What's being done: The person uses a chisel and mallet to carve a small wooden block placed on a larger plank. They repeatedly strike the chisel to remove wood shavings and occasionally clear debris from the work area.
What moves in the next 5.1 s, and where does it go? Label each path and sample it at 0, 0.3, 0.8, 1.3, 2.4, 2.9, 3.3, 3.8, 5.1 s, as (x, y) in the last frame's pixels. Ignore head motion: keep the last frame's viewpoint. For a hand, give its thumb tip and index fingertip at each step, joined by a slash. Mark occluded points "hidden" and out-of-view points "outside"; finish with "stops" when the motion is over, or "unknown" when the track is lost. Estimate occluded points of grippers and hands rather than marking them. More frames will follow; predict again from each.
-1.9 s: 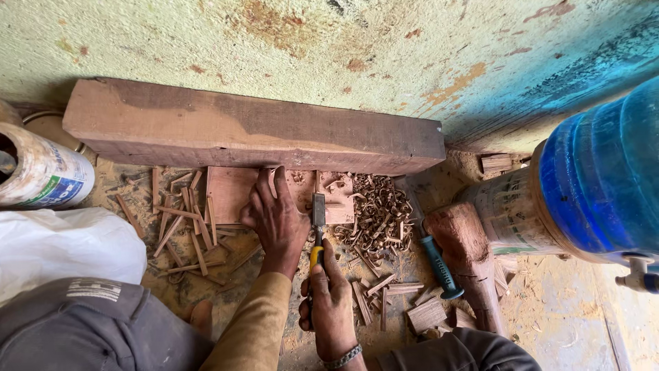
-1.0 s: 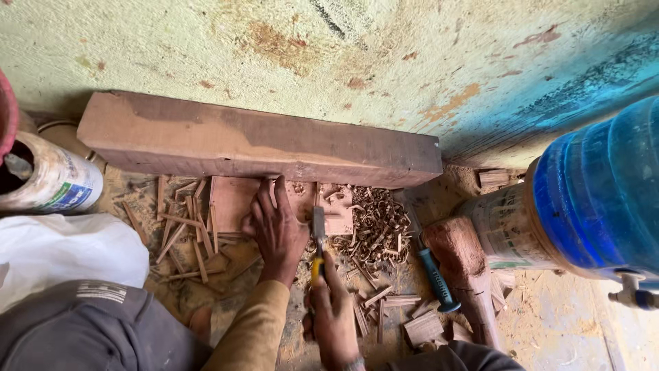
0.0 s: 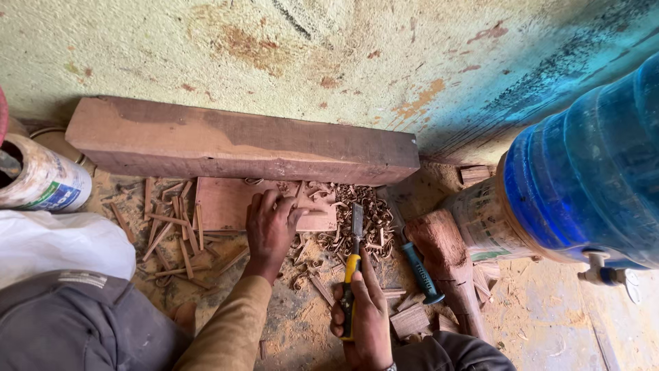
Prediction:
yellow and black handled chisel: (353, 263) (341, 265) (314, 274) (306, 271) (303, 252) (307, 256) (303, 244) (339, 262) (311, 279)
left hand: (304, 211)/(293, 201) (312, 223)/(285, 192) (304, 225)/(275, 183) (289, 226)/(272, 181) (299, 217)/(269, 178) (299, 218)/(270, 178) (309, 221)/(270, 183) (300, 210)/(288, 201) (296, 220)/(275, 187)
right hand: (359, 272)/(365, 249) (345, 275)/(352, 253) (316, 285)/(324, 262) (304, 279)/(314, 259) (303, 260)/(311, 241) (307, 255)/(315, 235) (305, 247)/(311, 223) (340, 274)/(349, 249) (307, 283)/(318, 256)

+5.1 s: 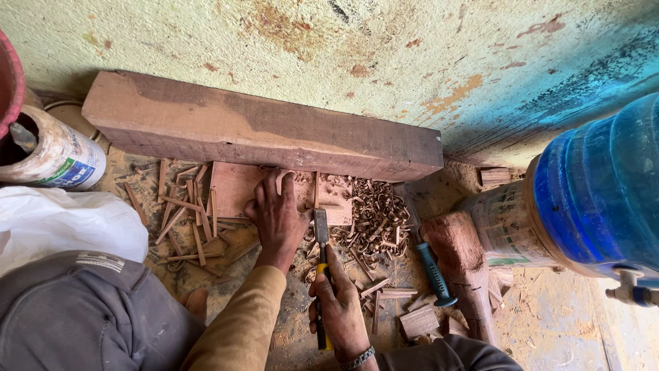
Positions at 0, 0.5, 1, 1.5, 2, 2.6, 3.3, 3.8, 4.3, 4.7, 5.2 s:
yellow and black handled chisel: (323, 271) (323, 267) (314, 270) (317, 268) (308, 268) (307, 268) (304, 267) (339, 235) (323, 268) (323, 267) (314, 257)
left hand: (310, 209)/(290, 173) (311, 212)/(291, 173) (305, 218)/(290, 173) (304, 216)/(288, 170) (305, 215)/(287, 168) (304, 216)/(286, 167) (310, 213)/(286, 165) (324, 219)/(283, 167) (316, 214)/(286, 165) (313, 211)/(287, 165) (309, 210)/(284, 165)
right hand: (319, 275)/(331, 248) (318, 271)/(330, 245) (310, 274)/(325, 243) (311, 272)/(326, 244) (303, 267)/(324, 239) (301, 272)/(319, 246) (298, 268)/(321, 243) (335, 241)/(347, 218) (319, 270)/(332, 241) (318, 268)/(331, 240) (310, 258)/(324, 233)

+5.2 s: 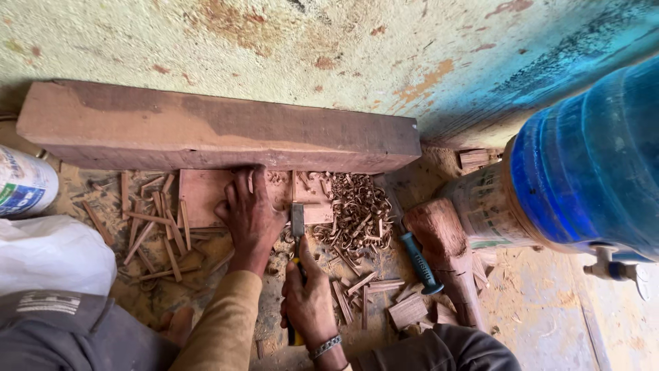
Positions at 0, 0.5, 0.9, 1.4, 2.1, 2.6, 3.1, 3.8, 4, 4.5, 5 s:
yellow and black handled chisel: (297, 265) (298, 267) (294, 267) (295, 250) (297, 242) (296, 234) (342, 246) (324, 272) (308, 271) (296, 240) (296, 241)
left hand: (289, 213)/(258, 168) (289, 214)/(260, 170) (284, 212)/(258, 167) (278, 201)/(259, 165) (285, 196)/(258, 161) (276, 203)/(258, 166) (303, 221)/(260, 170) (304, 217)/(273, 197) (303, 215)/(259, 181) (276, 207)/(254, 175) (279, 212)/(257, 180)
right hand: (292, 267)/(306, 238) (291, 264)/(303, 234) (285, 260)/(300, 230) (290, 254)/(300, 226) (296, 253)/(304, 224) (298, 234)/(303, 205) (346, 240)/(359, 217) (324, 274)/(333, 245) (306, 274)/(314, 241) (295, 244)/(300, 214) (290, 240)/(302, 209)

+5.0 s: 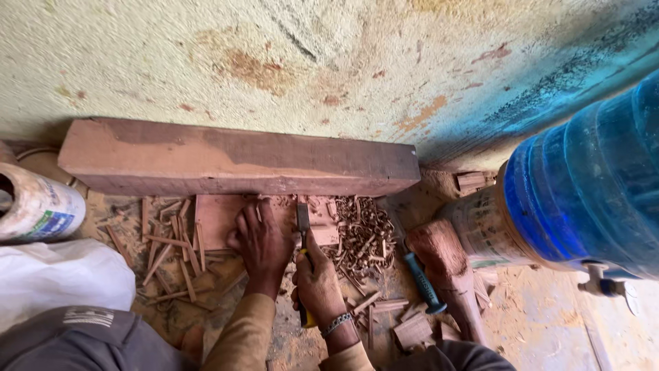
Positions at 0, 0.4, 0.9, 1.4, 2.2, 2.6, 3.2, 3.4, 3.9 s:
yellow and black handled chisel: (304, 257) (305, 247) (387, 296) (378, 298) (371, 295) (419, 301) (485, 289) (482, 287) (476, 283)
thin wooden stick: (300, 200) (296, 203) (291, 207) (295, 200) (163, 253) (159, 245) (154, 234) stops
thin wooden stick: (367, 302) (367, 302) (367, 302) (367, 302) (367, 302) (367, 302) (367, 302) (374, 295) (391, 259)
left hand: (286, 230)/(266, 201) (271, 224)/(264, 196) (297, 224)/(284, 205) (284, 194)/(284, 176) (183, 231)/(180, 202) (230, 236)/(218, 203) (341, 304)/(352, 296) (358, 306)/(375, 295) (387, 277)/(401, 244)
right hand: (298, 255)/(308, 227) (303, 247)/(312, 220) (387, 293)/(399, 263) (376, 299)/(387, 268) (367, 308)/(368, 278) (401, 303)/(396, 296) (460, 298)/(463, 298) (456, 297)/(457, 298) (453, 294)/(453, 300)

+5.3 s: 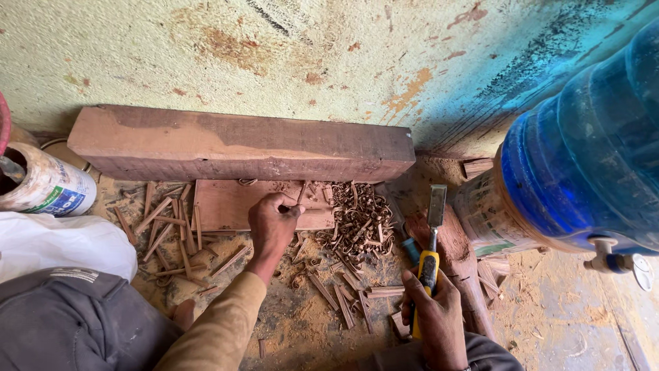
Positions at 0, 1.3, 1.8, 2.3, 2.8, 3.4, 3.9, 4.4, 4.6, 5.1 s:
yellow and black handled chisel: (429, 260) (366, 259) (365, 259) (371, 261) (354, 262) (307, 271) (301, 270) (294, 254) (293, 252) (297, 257)
left hand: (299, 207)/(294, 206) (288, 176)/(289, 168) (299, 182)/(291, 181) (296, 208)/(287, 194) (296, 219)/(277, 191) (296, 221)/(270, 184) (295, 221)/(270, 184) (301, 216)/(269, 184) (301, 216)/(267, 187) (298, 215)/(266, 181)
right hand: (406, 272)/(407, 277) (357, 274)/(364, 266) (356, 274)/(362, 262) (361, 276)/(367, 265) (351, 280)/(361, 253) (305, 286)/(317, 256) (297, 280)/(309, 258) (293, 263)/(303, 241) stops

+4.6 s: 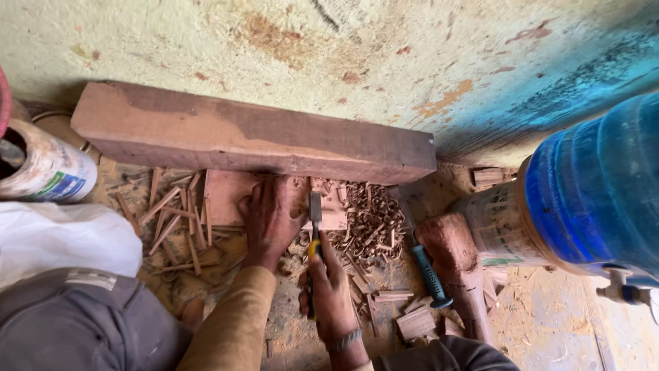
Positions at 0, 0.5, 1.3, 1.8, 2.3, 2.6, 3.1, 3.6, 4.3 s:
yellow and black handled chisel: (314, 248) (318, 254) (346, 237) (316, 267) (313, 251) (314, 245) (348, 263) (321, 268) (308, 265)
left hand: (319, 208)/(285, 174) (316, 206)/(284, 168) (307, 210)/(308, 184) (306, 209)/(281, 165) (313, 206)/(283, 164) (313, 208)/(292, 170) (311, 207)/(300, 199) (307, 216)/(277, 173) (305, 213)/(274, 169)
right hand: (316, 259)/(323, 234) (317, 262)/(323, 235) (350, 245)/(357, 220) (315, 275)/(322, 250) (315, 243)/(315, 222) (315, 248)/(321, 226) (353, 272)/(358, 245) (322, 276)/(326, 250) (308, 268)/(316, 246)

